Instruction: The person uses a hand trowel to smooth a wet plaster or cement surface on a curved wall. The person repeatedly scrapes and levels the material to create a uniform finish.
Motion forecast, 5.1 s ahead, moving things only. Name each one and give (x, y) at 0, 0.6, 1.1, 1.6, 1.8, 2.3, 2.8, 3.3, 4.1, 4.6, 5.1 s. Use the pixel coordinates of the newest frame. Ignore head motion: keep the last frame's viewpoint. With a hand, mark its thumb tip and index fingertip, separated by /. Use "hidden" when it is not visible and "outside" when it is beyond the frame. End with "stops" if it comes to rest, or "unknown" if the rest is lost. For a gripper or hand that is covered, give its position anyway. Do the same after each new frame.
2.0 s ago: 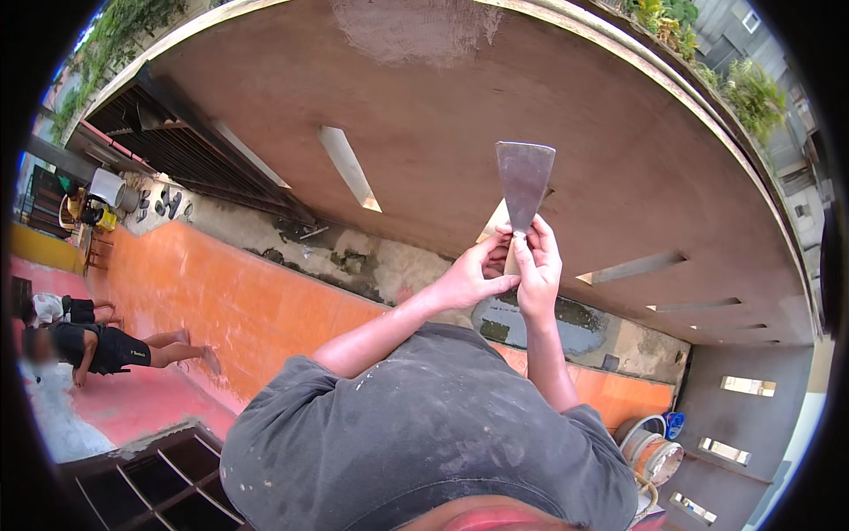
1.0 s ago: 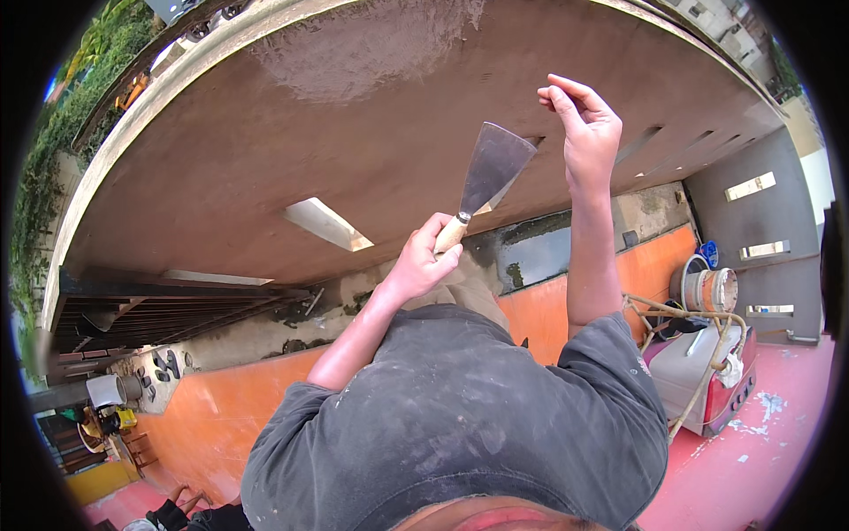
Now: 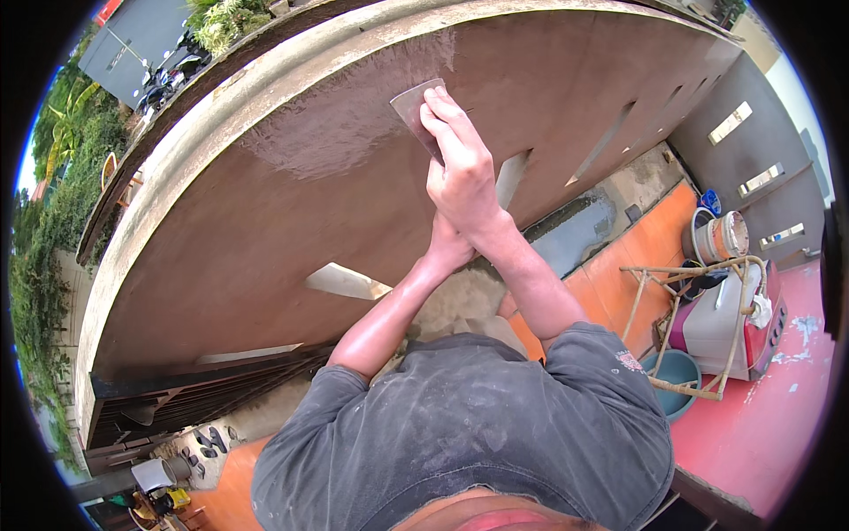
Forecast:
metal putty knife with wooden handle: (424, 130) (427, 130) (425, 118) (426, 124) (431, 120) (427, 119) (433, 99) (436, 79) (448, 118) (440, 163) (444, 195)
left hand: (493, 215)/(482, 182) (493, 211)/(484, 179) (499, 218)/(492, 185) (497, 215)/(492, 185) (500, 209)/(494, 179) (507, 204)/(501, 171) (512, 190)/(504, 157) (517, 187)/(510, 153) (509, 203)/(503, 177) (487, 232)/(482, 206) (482, 254)/(477, 228)
right hand: (445, 143)/(425, 113) (447, 134)/(427, 104) (446, 133)/(426, 100) (447, 135)/(428, 105) (450, 127)/(431, 100) (449, 114)/(426, 86) (454, 105)/(431, 75) (460, 98)/(438, 65) (468, 135)/(449, 100) (450, 180)/(434, 142) (454, 208)/(439, 173)

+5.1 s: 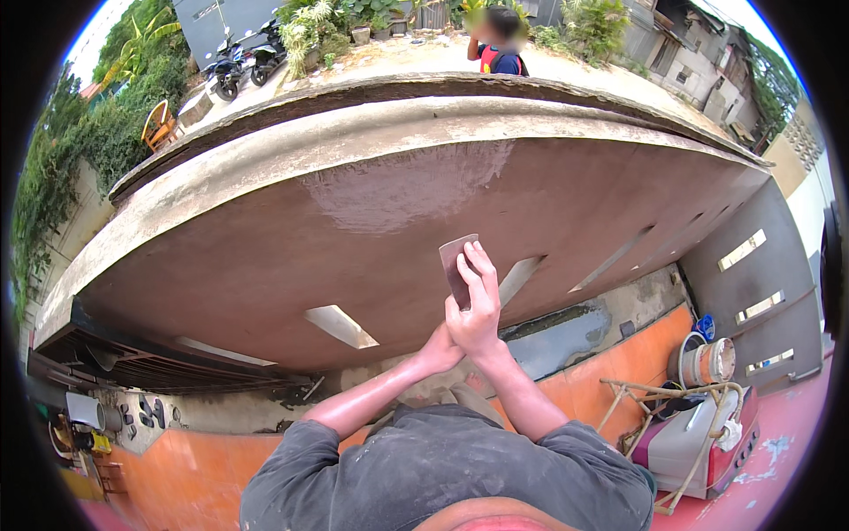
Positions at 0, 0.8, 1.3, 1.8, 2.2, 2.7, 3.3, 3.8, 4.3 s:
metal putty knife with wooden handle: (456, 279) (473, 258) (467, 232) (468, 241) (455, 224) (464, 212) (473, 207) (496, 156) (441, 288)
left hand: (474, 340)/(476, 315) (489, 316)/(492, 295) (498, 312)/(499, 290) (493, 310)/(485, 285) (492, 284)/(483, 253) (503, 288)/(500, 261) (506, 276)/(509, 248) (515, 260)/(518, 246) (467, 344)/(463, 337)
right hand: (462, 294)/(459, 259) (478, 263)/(472, 231) (479, 243)/(472, 208) (474, 242)/(470, 212) (471, 232)/(465, 200) (480, 219)/(475, 185) (486, 209)/(481, 179) (502, 184)/(505, 141) (440, 321)/(441, 286)

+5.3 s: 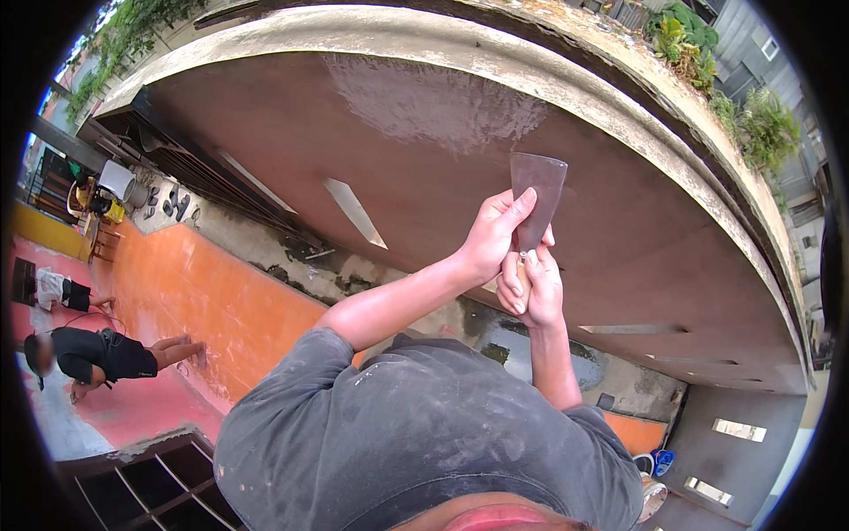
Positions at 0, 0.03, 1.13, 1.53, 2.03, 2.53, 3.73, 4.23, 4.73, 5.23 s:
metal putty knife with wooden handle: (535, 212) (536, 213) (534, 208) (526, 198) (530, 204) (515, 184) (439, 240) (462, 182) (473, 169) (485, 177)
left hand: (525, 190)/(539, 214) (526, 189)/(540, 213) (505, 176)/(539, 221) (501, 171)/(532, 215) (508, 174)/(536, 230) (491, 157)/(522, 206) (438, 292)/(446, 268) (472, 247)/(473, 215) (482, 255)/(490, 217) (485, 268)/(496, 236)
right hand: (534, 249)/(514, 253) (536, 249)/(516, 256) (533, 245)/(523, 269) (528, 241)/(524, 280) (526, 244)/(520, 273) (511, 227)/(505, 241) (411, 258)/(441, 224) (461, 210)/(468, 169) (469, 197)/(476, 161) (472, 202)/(479, 162)

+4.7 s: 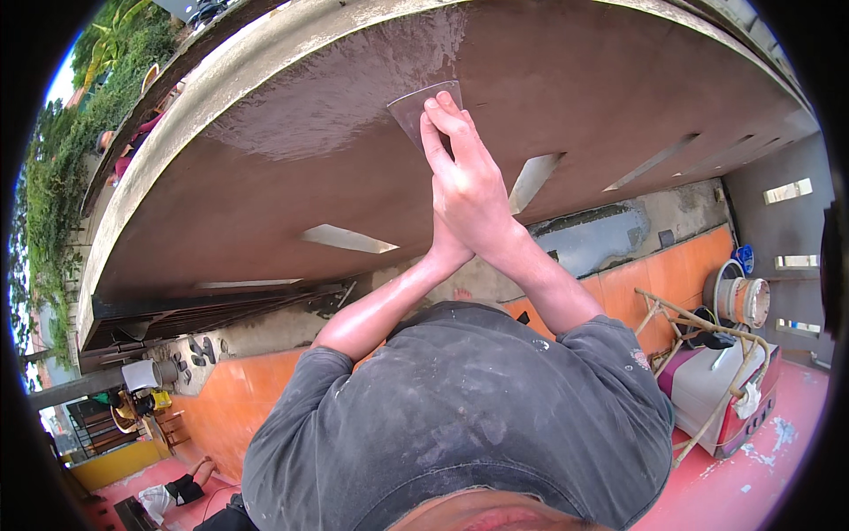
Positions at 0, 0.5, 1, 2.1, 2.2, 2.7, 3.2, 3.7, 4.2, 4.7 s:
metal putty knife with wooden handle: (427, 130) (443, 129) (440, 124) (433, 127) (432, 126) (434, 110) (440, 102) (447, 110) (456, 80) (445, 101)
left hand: (493, 199)/(474, 160) (504, 208)/(492, 173) (484, 216)/(481, 180) (469, 230)/(473, 194) (471, 222)/(474, 185) (484, 228)/(488, 194) (486, 224)/(488, 179) (493, 214)/(496, 170) (504, 214)/(509, 180) (502, 220)/(507, 195)
right hand: (446, 158)/(427, 120) (451, 160)/(430, 119) (444, 154)/(422, 111) (437, 143)/(418, 112) (439, 133)/(419, 101) (440, 133)/(414, 100) (442, 122)/(415, 85) (452, 116)/(425, 80) (460, 103)/(433, 68) (454, 118)/(427, 86)

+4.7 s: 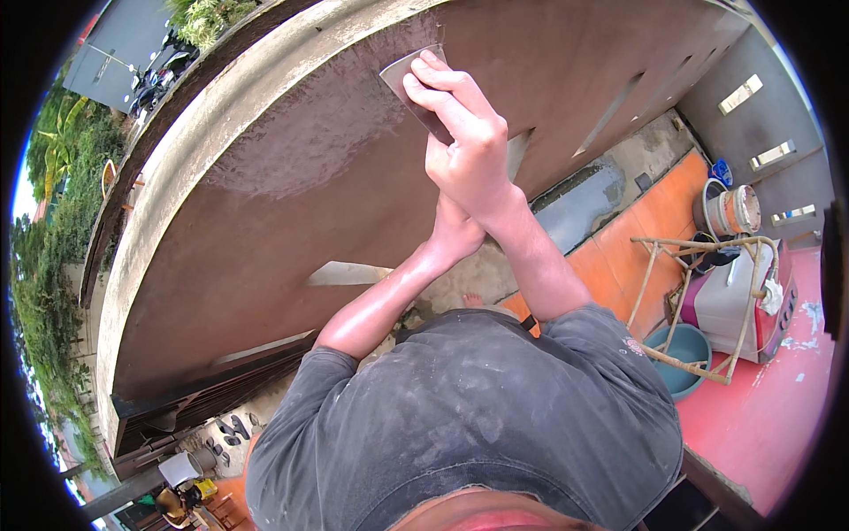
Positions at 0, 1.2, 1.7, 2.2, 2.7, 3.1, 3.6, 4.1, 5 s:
metal putty knife with wooden handle: (423, 106) (419, 78) (426, 91) (417, 86) (435, 36) (346, 178) (329, 287) (362, 338) (499, 174)
left hand: (503, 203)/(500, 178) (514, 185)/(506, 154) (511, 177)/(503, 141) (510, 177)/(502, 149) (509, 147)/(481, 97) (432, 223)/(406, 194) (414, 321)/(380, 293) (408, 408)/(399, 395) (473, 170)/(496, 163)
right hand: (439, 118)/(411, 92) (439, 91)/(409, 63) (444, 87)/(411, 54) (436, 91)/(401, 63) (434, 51)/(395, 6) (340, 203)/(288, 181) (351, 335)/(326, 336) (382, 358)/(372, 370) (536, 201)/(493, 179)

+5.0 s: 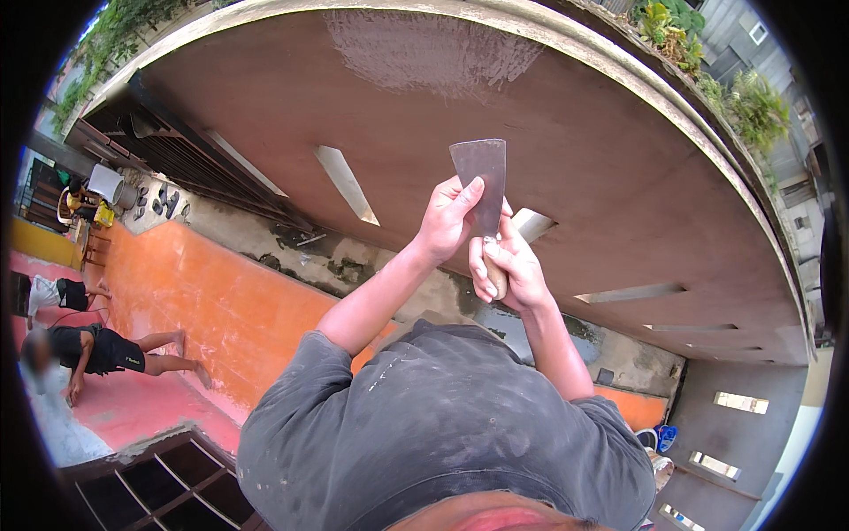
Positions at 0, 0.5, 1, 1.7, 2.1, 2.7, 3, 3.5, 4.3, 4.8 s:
metal putty knife with wooden handle: (486, 199) (524, 151) (521, 154) (518, 155) (524, 159) (488, 195) (522, 156) (500, 164) (511, 148) (508, 147)
left hand: (472, 177)/(493, 193) (507, 111)/(530, 151) (503, 110)/(521, 146) (504, 112)/(521, 149) (508, 121)/(524, 158) (483, 209)/(491, 202) (465, 170)/(478, 155) (504, 139)/(528, 164) (512, 111)/(541, 153) (505, 106)/(539, 147)
right hand: (488, 241)/(480, 202) (532, 184)/(513, 187) (515, 187)/(501, 194) (509, 196)/(501, 213) (516, 196)/(505, 206) (495, 230)/(477, 216) (523, 192)/(497, 172) (504, 193)/(483, 193) (510, 180)/(499, 194) (502, 178)/(493, 191)

